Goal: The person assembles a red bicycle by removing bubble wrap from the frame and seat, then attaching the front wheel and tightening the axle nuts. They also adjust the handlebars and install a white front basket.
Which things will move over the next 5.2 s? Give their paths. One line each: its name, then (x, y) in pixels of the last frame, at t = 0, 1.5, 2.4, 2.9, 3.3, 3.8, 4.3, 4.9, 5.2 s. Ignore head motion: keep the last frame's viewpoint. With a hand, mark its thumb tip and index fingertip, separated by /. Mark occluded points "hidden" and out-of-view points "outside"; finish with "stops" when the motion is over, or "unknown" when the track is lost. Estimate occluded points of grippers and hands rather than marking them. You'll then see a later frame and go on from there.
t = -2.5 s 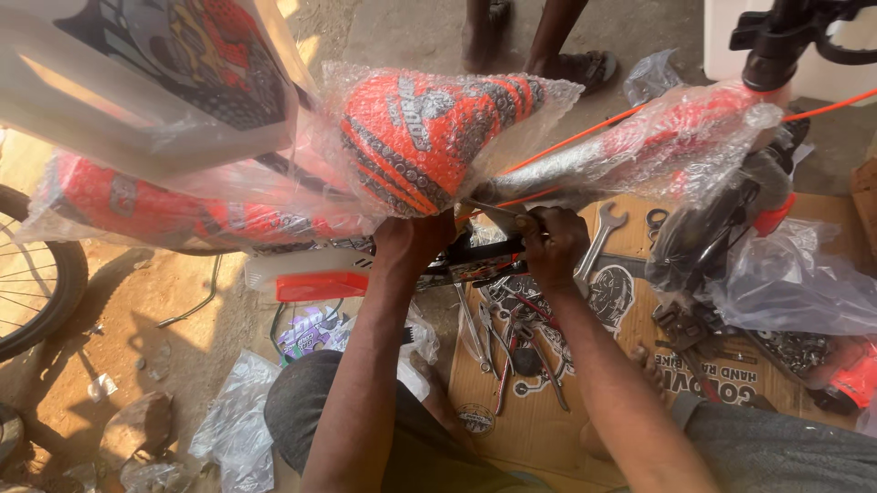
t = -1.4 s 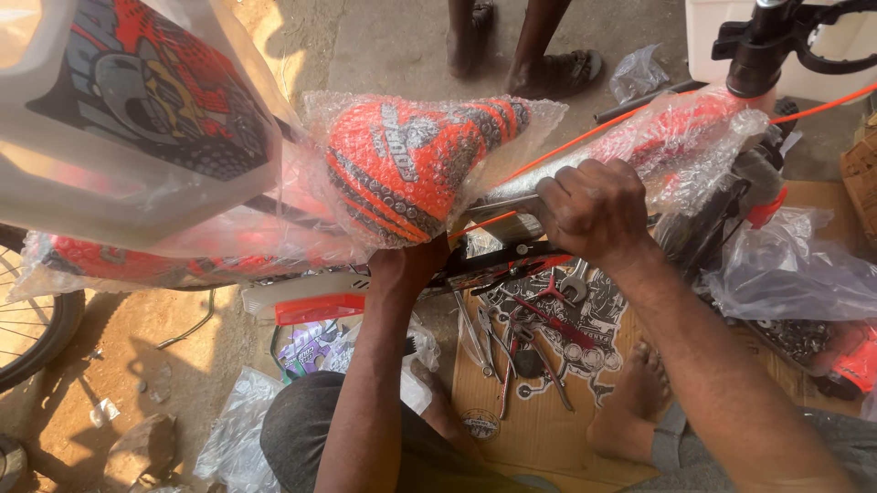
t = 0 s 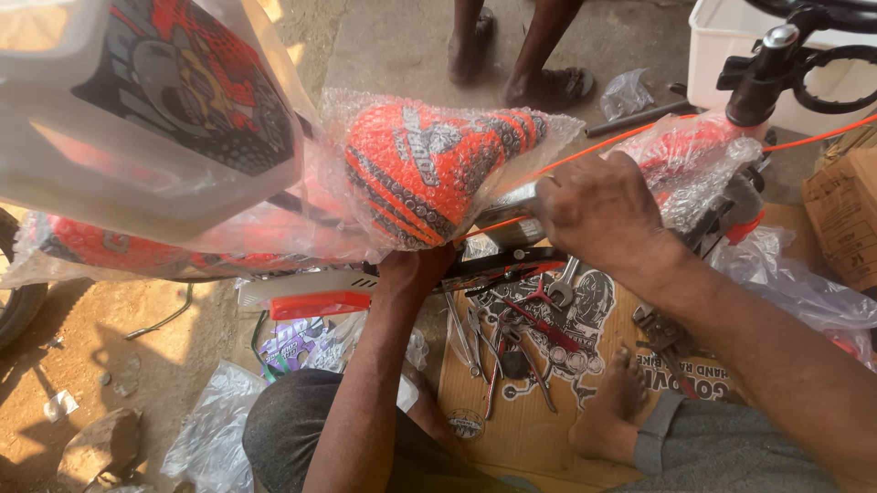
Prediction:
red children's bicycle with white basket: (500, 205) (491, 219) (502, 211) (495, 212) (495, 213) (503, 205) (521, 197) (509, 199) (458, 190)
steel socket wrench: (521, 207) (528, 401) stops
red-handled screwdriver: (532, 319) (532, 317) (544, 223) (544, 214) (527, 224) (525, 277) stops
left hand: (453, 223)/(445, 202) (498, 281)/(502, 258) (518, 257)/(528, 233) (518, 263)/(529, 236) (522, 263)/(527, 235) (544, 266)/(548, 256) (566, 204)/(562, 143) (552, 194)/(541, 174) (485, 178)/(481, 159)
right hand: (538, 204)/(564, 206) (562, 337)/(562, 324) (554, 220)/(560, 187) (532, 221)/(549, 179) (525, 216)/(531, 188) (638, 246)/(645, 234) (727, 176)/(747, 177) (723, 177)/(742, 158) (685, 148)/(696, 131)

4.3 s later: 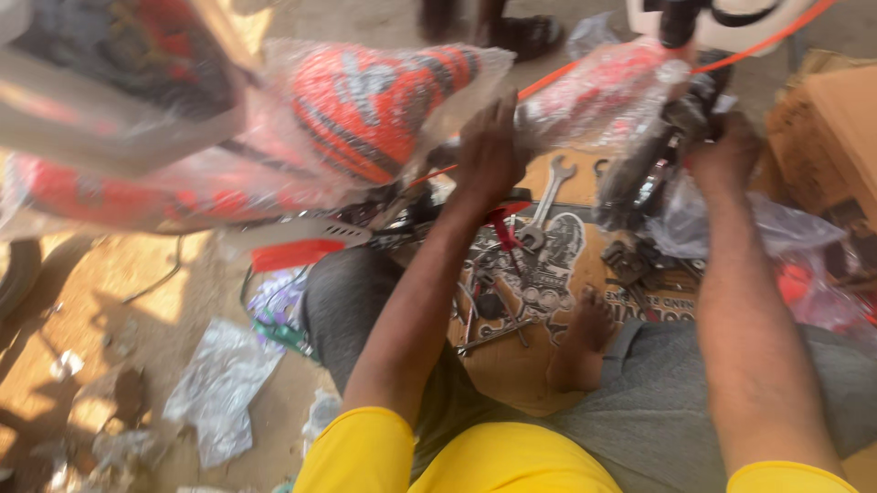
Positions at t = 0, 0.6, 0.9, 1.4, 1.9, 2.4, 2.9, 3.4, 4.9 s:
red children's bicycle with white basket: (486, 144) (476, 148) (424, 140) (361, 144) (370, 140) (375, 116) (341, 119) (321, 131) (299, 140)
left hand: (527, 145)/(517, 81) (515, 137)/(503, 118) (449, 125)/(443, 105) (519, 145)/(506, 139) (557, 147)/(537, 160) (546, 107)/(539, 110) (502, 113)/(496, 117) (471, 132)/(485, 118) (469, 132)/(476, 120)
right hand: (684, 111)/(703, 110) (681, 113)/(697, 92) (643, 86)/(652, 67) (540, 155)/(549, 119) (587, 182)/(585, 181) (548, 173)/(542, 171) (529, 189)/(519, 183) (544, 206)/(545, 193) (490, 141)/(489, 146)

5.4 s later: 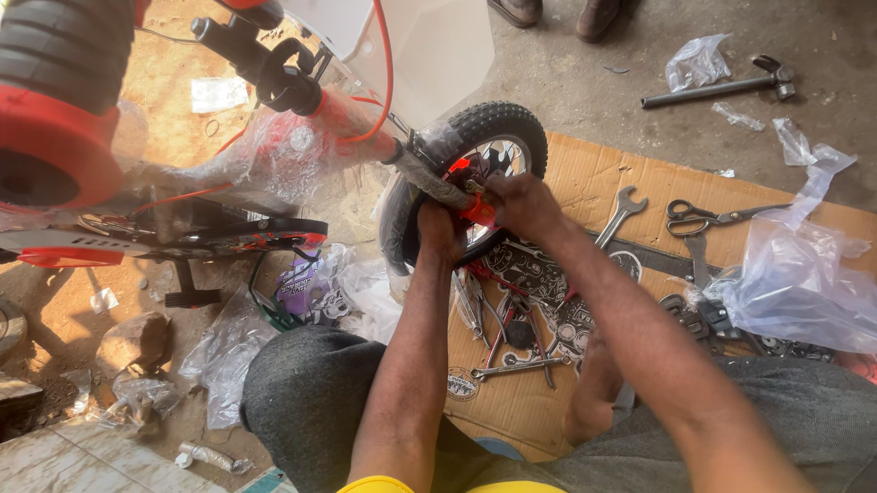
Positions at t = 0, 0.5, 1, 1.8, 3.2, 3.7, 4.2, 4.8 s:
red children's bicycle with white basket: (240, 167) (236, 166) (241, 169) (234, 171) (265, 174) (247, 174) stops
small steel spanner: (482, 192) (473, 166) (478, 179) (470, 174) (492, 175) (482, 172) (476, 177) (468, 172)
left hand: (459, 186)/(466, 173) (442, 171)/(456, 160) (444, 176)/(459, 164) (443, 176)/(454, 163) (456, 173)/(470, 158) (450, 176)/(465, 160) stops
right hand: (480, 193)/(478, 189) (475, 168)/(487, 184) (464, 179)/(469, 194) (460, 180)/(466, 188) (472, 173)/(483, 181) (471, 167)/(476, 177) (463, 182)/(470, 178) (460, 180)/(467, 174)

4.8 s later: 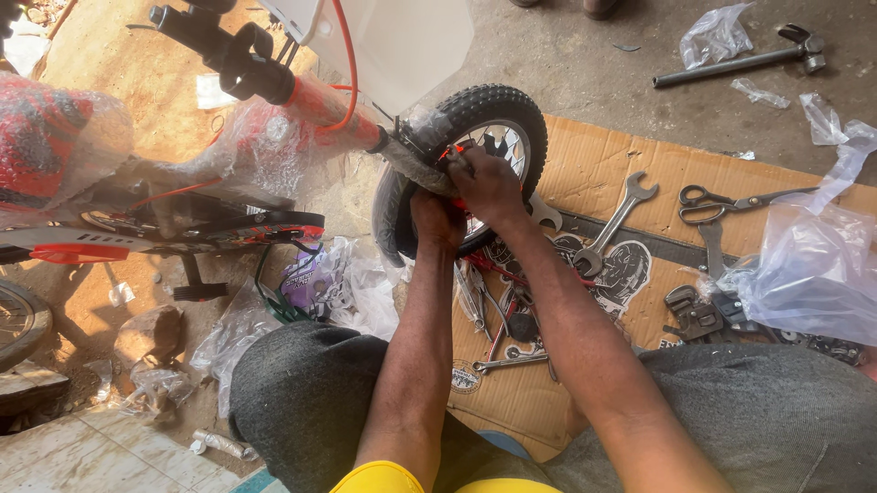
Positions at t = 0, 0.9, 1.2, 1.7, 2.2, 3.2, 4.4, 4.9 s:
small steel spanner: (456, 155) (481, 154) (476, 161) hidden hidden hidden (538, 144) (532, 155)
left hand: (434, 162)/(448, 145) (439, 158)/(454, 138) (435, 162)/(446, 143) (424, 159)/(432, 144) (421, 161)/(429, 147) (425, 161)/(434, 142) (453, 157)/(446, 156) (454, 156)/(449, 157)
right hand: (448, 163)/(456, 157) (447, 167)/(478, 164) (484, 165)/(475, 152) (445, 154)/(465, 166) (451, 148)/(468, 159) (459, 144)/(474, 158) (522, 144)/(521, 159) (516, 144)/(503, 153)

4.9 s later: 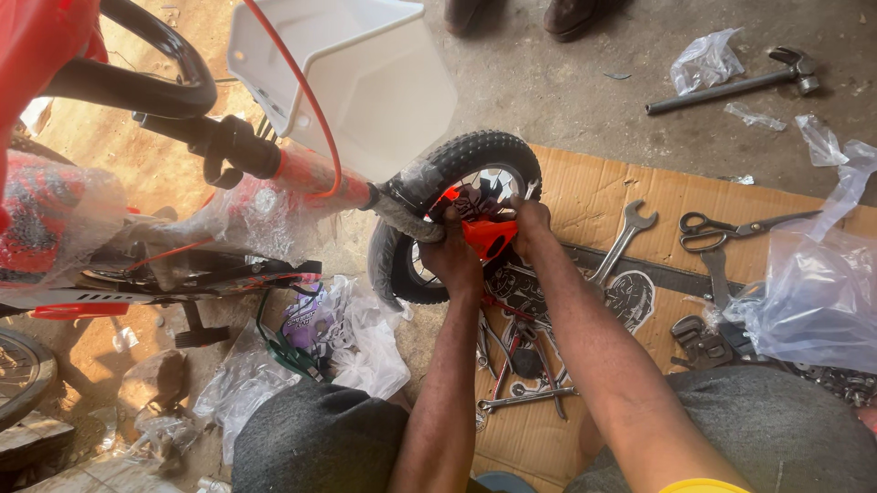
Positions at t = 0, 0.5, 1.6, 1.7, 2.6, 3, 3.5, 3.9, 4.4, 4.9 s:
red children's bicycle with white basket: (219, 226) (174, 232) (198, 249) (188, 262) (164, 286) (126, 299) (100, 310) (98, 303) (90, 270) (147, 252)
small steel spanner: (528, 196) (531, 125) hidden hidden hidden hidden hidden hidden hidden hidden
left hand: (451, 206)/(446, 205) (416, 202)/(413, 202) (325, 246)/(311, 240) (268, 239)/(244, 233) (226, 207)/(233, 189) (163, 265)/(139, 237) outside/(25, 164) (1, 184)/(114, 174) (6, 182)/(94, 217) (196, 202)/(165, 187)
right hand: (512, 186)/(500, 195) (511, 130)/(496, 156) (442, 146)/(448, 152) (445, 154)/(454, 160) (424, 314)/(429, 256) (404, 304)/(412, 269) (398, 308)/(411, 265) (396, 316)/(393, 269) (415, 298)/(421, 254) (415, 352)/(452, 314)

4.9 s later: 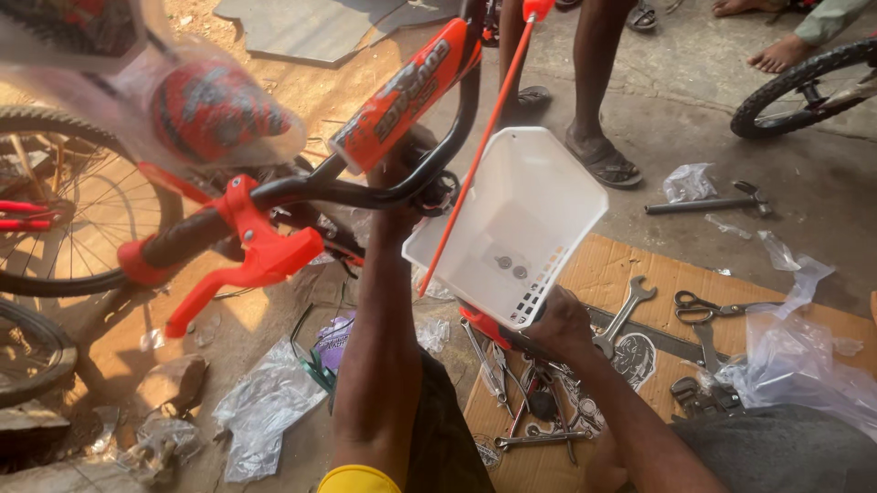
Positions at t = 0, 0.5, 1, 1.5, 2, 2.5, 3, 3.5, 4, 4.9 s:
red children's bicycle with white basket: (363, 205) (376, 185) (390, 197) (399, 174) (388, 170) (345, 173) (310, 236) (307, 246) (313, 244) (307, 239)
small steel spanner: hidden hidden hidden hidden hidden hidden hidden (431, 280) (402, 275) (387, 288)
left hand: (441, 168)/(428, 157) (383, 94)/(425, 128) (416, 236)/(411, 233) (469, 243)/(470, 250) (467, 282)/(452, 276) (489, 302)/(446, 293) (420, 359)/(386, 352) (402, 362)/(361, 351) (404, 321)/(393, 316) (363, 296)/(380, 275)
right hand: (502, 322)/(529, 300) (518, 342)/(537, 305) (509, 309)/(511, 273) (504, 285)/(513, 261) (464, 255)/(461, 254) (435, 254)/(425, 255) (385, 299)/(371, 305) (413, 282)/(406, 281) (382, 275)/(377, 282) (384, 294)/(385, 283)

